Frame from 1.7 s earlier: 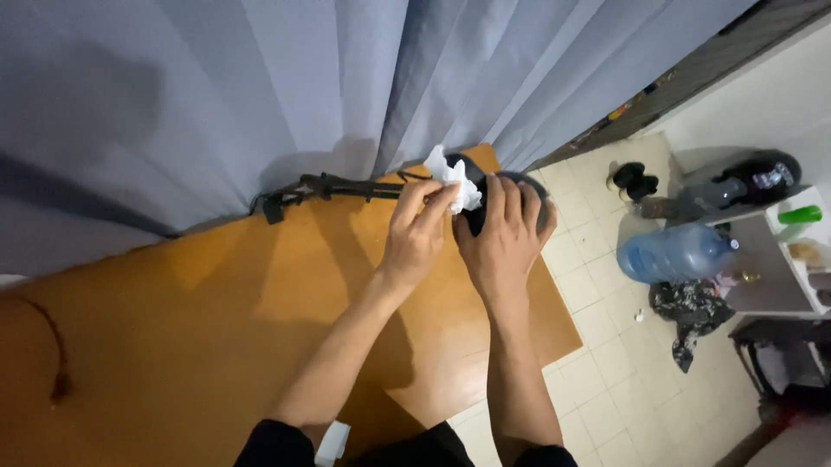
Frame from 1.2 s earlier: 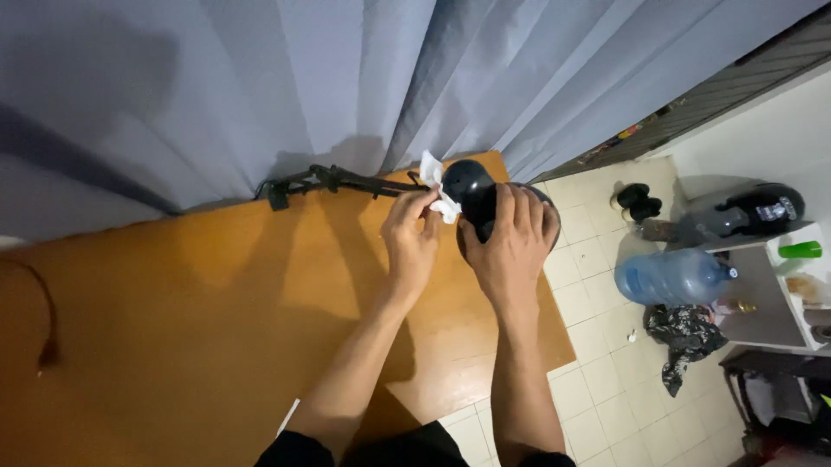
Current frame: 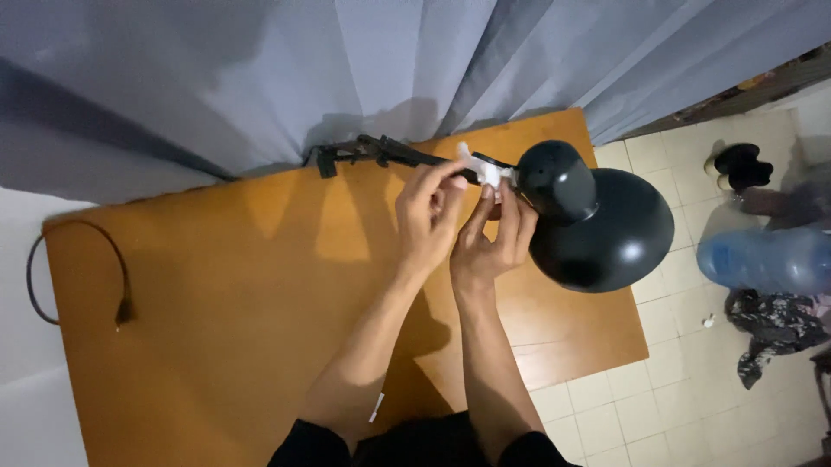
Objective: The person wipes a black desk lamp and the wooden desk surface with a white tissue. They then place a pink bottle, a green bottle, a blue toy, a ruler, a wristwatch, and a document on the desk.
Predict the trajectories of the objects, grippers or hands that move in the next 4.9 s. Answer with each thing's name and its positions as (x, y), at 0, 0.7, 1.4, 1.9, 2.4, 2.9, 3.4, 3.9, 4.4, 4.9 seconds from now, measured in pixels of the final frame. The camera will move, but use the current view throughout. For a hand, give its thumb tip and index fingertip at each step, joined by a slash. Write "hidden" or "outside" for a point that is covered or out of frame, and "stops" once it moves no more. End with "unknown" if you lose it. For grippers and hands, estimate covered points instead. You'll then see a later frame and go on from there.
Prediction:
black desk lamp: (574, 208) (587, 201) (597, 202) (595, 197) (595, 195) (594, 193) (597, 185) (529, 181) stops
crumpled white tissue: (482, 169) (456, 153) (475, 184) (500, 187) (476, 175) (439, 181) (423, 158) (347, 144) (327, 135) (355, 125)
left hand: (463, 180)/(467, 164) (397, 168)/(413, 136) (381, 172)/(394, 129) (380, 171)/(393, 129) (374, 170)/(391, 126) (367, 170)/(357, 118) (365, 182)/(362, 134) (331, 191)/(331, 157) (312, 227)/(313, 204) (316, 238)/(321, 222)
right hand: (492, 184)/(504, 176) (437, 168)/(435, 155) (453, 193)/(461, 178) (473, 171)/(475, 176) (436, 163)/(441, 161) (437, 196)/(441, 189) (400, 159)/(395, 151) (341, 159)/(336, 154) (330, 146)/(330, 147) (355, 143)/(359, 135)

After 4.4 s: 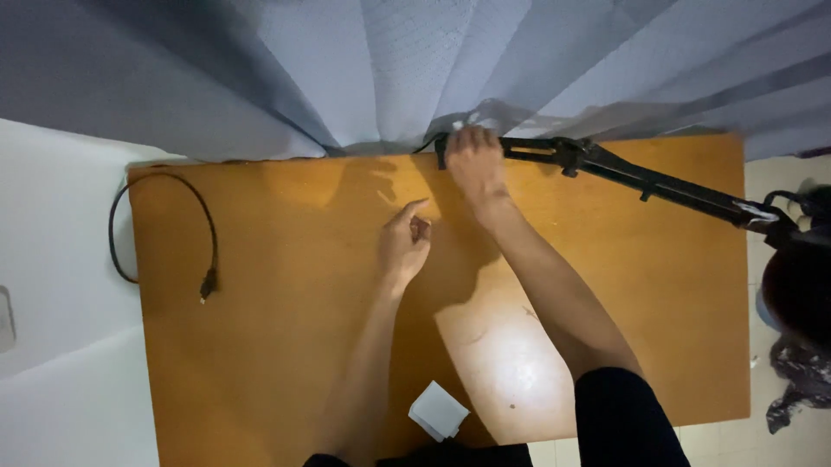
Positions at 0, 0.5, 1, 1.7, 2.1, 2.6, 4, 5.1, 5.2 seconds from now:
black desk lamp: (799, 253) (799, 253) (799, 253) (799, 253) (799, 253) (799, 253) (799, 253) outside outside
crumpled white tissue: (460, 127) (519, 129) (523, 153) (478, 158) (503, 148) (440, 156) (495, 149) (668, 209) (672, 209)
left hand: (424, 227)/(428, 202) (425, 240)/(432, 222) (434, 249)/(443, 234) (422, 252)/(428, 235) (434, 257)/(439, 240) (396, 286)/(396, 274) (379, 325)/(370, 305) (470, 334)/(467, 320) (567, 344)/(557, 320)
right hand: (461, 141)/(458, 141) (514, 149)/(520, 140) (514, 157)/(511, 147) (479, 176)/(472, 172) (504, 163)/(512, 157) (448, 163)/(442, 155) (497, 158)/(497, 164) (677, 210)/(695, 204) (678, 217)/(696, 207)

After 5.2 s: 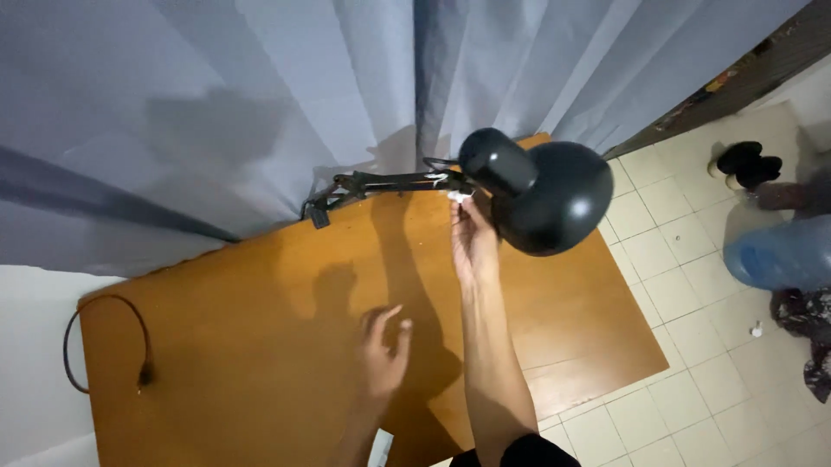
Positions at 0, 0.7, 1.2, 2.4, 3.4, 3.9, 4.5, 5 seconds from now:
black desk lamp: (522, 182) (535, 163) (488, 270) (131, 438) (106, 436) (106, 436) (84, 430) (78, 439)
crumpled white tissue: (458, 196) (448, 227) (439, 255) (233, 354) (207, 289) (209, 285) (139, 407) (126, 435)
left hand: (406, 326)/(401, 310) (551, 245)/(533, 198) (495, 325)/(487, 288) outside (344, 399)/(316, 401) (362, 401)/(322, 401) outside/(184, 465) outside/(172, 465)
right hand: (464, 200)/(475, 189) (483, 236)/(481, 223) (472, 290)/(463, 274) (262, 353)/(240, 347) (219, 294)/(184, 295) (214, 310)/(193, 302) (164, 431)/(132, 441) outside/(125, 451)

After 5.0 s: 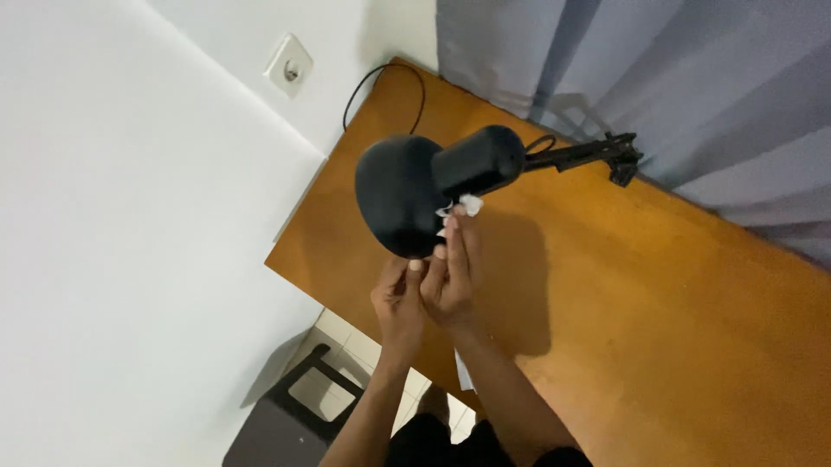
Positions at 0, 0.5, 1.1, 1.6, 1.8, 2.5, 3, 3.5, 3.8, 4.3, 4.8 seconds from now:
black desk lamp: (436, 179) (442, 192) (438, 192) (432, 190) (425, 186) (411, 184) (420, 159) (413, 145) stops
crumpled white tissue: (460, 210) (467, 207) (474, 204) (448, 216) (443, 236) (528, 182) (554, 156) (582, 143) (566, 132) (594, 154) (630, 139)
left hand: (414, 261)/(423, 250) (414, 272)/(429, 263) (408, 272)/(418, 263) (405, 270)/(417, 264) (401, 269)/(410, 262) (400, 266)/(413, 263) (515, 186)/(499, 162) (514, 162)/(500, 153) (516, 149)/(509, 144) (546, 147)/(529, 140) (561, 146)/(554, 142)
right hand: (441, 252)/(450, 220) (471, 208)/(497, 194) (473, 201)/(499, 203) (441, 240)/(446, 229) (445, 249)/(448, 240) (533, 186)/(547, 190) (554, 164)/(554, 156) (587, 147)/(590, 138) (550, 153)/(561, 137) (598, 162)/(604, 148) (632, 155)/(644, 135)

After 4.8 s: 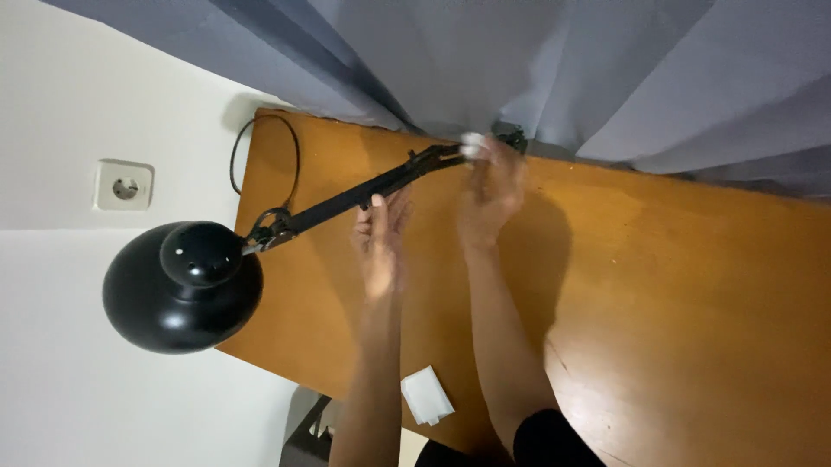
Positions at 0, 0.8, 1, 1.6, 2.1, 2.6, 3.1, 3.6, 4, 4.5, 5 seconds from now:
black desk lamp: (197, 270) (194, 271) (191, 274) (192, 278) (190, 277) (193, 275) (197, 274) (205, 266) (209, 267) (213, 260) (240, 239)
crumpled white tissue: (473, 145) (513, 147) (508, 151) (521, 142) (514, 147) (505, 152) (470, 175) (441, 188) (477, 199) (487, 205) (487, 205)
left hand: (380, 194)/(387, 180) (458, 191)/(441, 168) (458, 183)/(441, 164) (458, 182)/(449, 168) (454, 179)/(443, 172) (433, 185)/(429, 162) (411, 203)/(396, 174) (388, 223)/(367, 200) (393, 274)/(390, 252) (175, 329)/(181, 295) (226, 277)/(234, 266)
right hand: (486, 158)/(481, 140) (523, 146)/(519, 150) (511, 151)/(515, 152) (529, 145)/(520, 125) (518, 126)/(501, 124) (512, 155)/(514, 143) (490, 170)/(491, 163) (456, 186)/(459, 174) (465, 217)/(481, 193) (284, 336)/(303, 296) (207, 363)/(222, 320)

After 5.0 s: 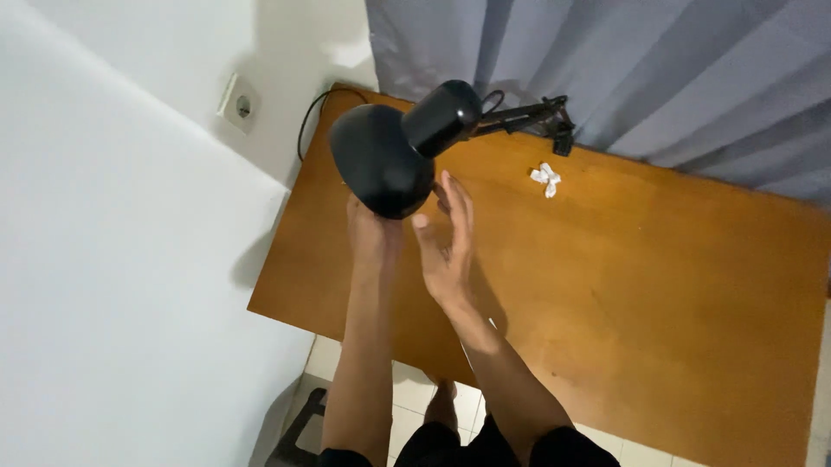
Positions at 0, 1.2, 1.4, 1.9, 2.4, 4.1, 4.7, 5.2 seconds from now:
black desk lamp: (410, 143) (785, 291) (734, 285) (760, 319) stops
crumpled white tissue: (545, 179) (545, 179) (545, 179) (546, 172) (534, 145) (585, 166) (548, 175) (516, 183)
folded white tissue stack: (489, 350) (489, 350) (489, 350) (485, 344) (482, 357) hidden (385, 450) hidden
left hand: (374, 183)/(386, 173) outside (763, 443)/(784, 409) (469, 339)/(473, 321) (476, 346)/(482, 336) (388, 401)/(386, 396) (382, 443)/(379, 437) unknown
right hand: (422, 216)/(447, 175) (677, 321)/(667, 301) (605, 290)/(605, 283) (535, 192)/(544, 172) (534, 161)/(533, 144) (588, 173)/(600, 155) (479, 416)/(473, 405) (523, 203)/(520, 189)

